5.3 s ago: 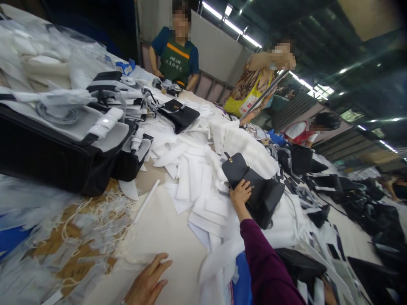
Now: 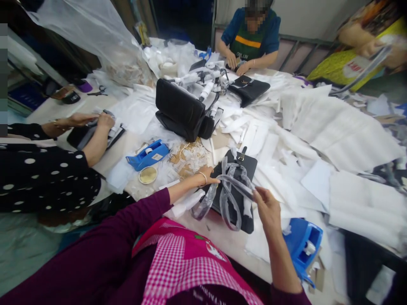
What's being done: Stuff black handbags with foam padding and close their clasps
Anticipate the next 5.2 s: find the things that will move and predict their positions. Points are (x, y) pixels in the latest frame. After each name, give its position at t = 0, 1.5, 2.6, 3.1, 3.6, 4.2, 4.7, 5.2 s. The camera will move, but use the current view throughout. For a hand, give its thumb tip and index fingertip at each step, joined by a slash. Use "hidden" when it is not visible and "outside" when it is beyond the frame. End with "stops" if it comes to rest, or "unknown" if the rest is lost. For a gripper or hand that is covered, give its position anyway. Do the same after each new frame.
black handbag with gold zipper: (235, 193) (227, 192) (227, 192) (228, 190) (233, 191) (231, 197) (238, 194) (233, 182)
plastic-wrapped bag strap: (230, 188) (262, 192) (278, 161) (272, 167) stops
left hand: (219, 183)/(213, 175) (239, 221)/(251, 214) (231, 131)/(228, 127) (214, 184)/(213, 169) (211, 167)/(217, 172) (208, 216)/(212, 223) (204, 209)/(217, 211) (199, 186)/(210, 185)
right hand: (255, 193)/(255, 189) (278, 182)/(270, 178) (281, 151)/(283, 152) (243, 201)/(256, 192) (286, 220)/(269, 223) (247, 253)/(243, 252) (323, 184)/(319, 186) (292, 145)/(291, 140)

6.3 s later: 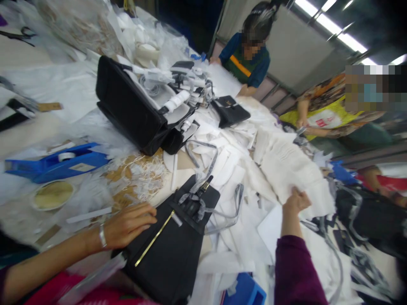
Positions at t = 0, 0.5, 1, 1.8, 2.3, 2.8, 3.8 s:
black handbag with gold zipper: (172, 246) (176, 250) (175, 261) (172, 255) stops
white foam sheet: hidden hidden (184, 251) (173, 249) (173, 254) (170, 254) (172, 257)
plastic-wrapped bag strap: (235, 210) (235, 210) (235, 210) (235, 210) (235, 210) (248, 211) outside
left hand: (149, 222)/(159, 223) (169, 227)/(176, 220) (167, 225)/(170, 226) (165, 249)/(180, 229) (165, 249)/(180, 229) (159, 239)/(174, 222) unknown

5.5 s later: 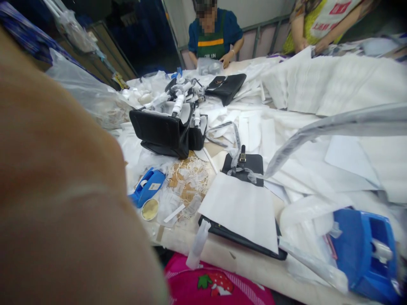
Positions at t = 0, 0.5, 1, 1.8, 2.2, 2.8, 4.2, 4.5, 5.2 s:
plastic-wrapped bag strap: hidden hidden hidden (234, 211) (206, 198) (194, 231) (286, 239) (283, 237) outside

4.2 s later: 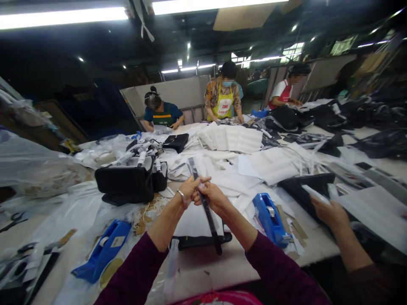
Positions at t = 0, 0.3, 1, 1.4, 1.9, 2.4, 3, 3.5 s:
plastic-wrapped bag strap: (205, 203) (210, 208) (226, 204) (209, 189) (197, 176) stops
left hand: (204, 177)/(203, 179) (197, 173)/(198, 171) unknown
right hand: (197, 186)/(200, 187) (205, 208)/(206, 209) (226, 211)/(220, 209) (204, 174)/(206, 172) (209, 182)/(206, 185) (204, 184)/(205, 188) (200, 182)/(196, 183) (202, 183)/(203, 188)

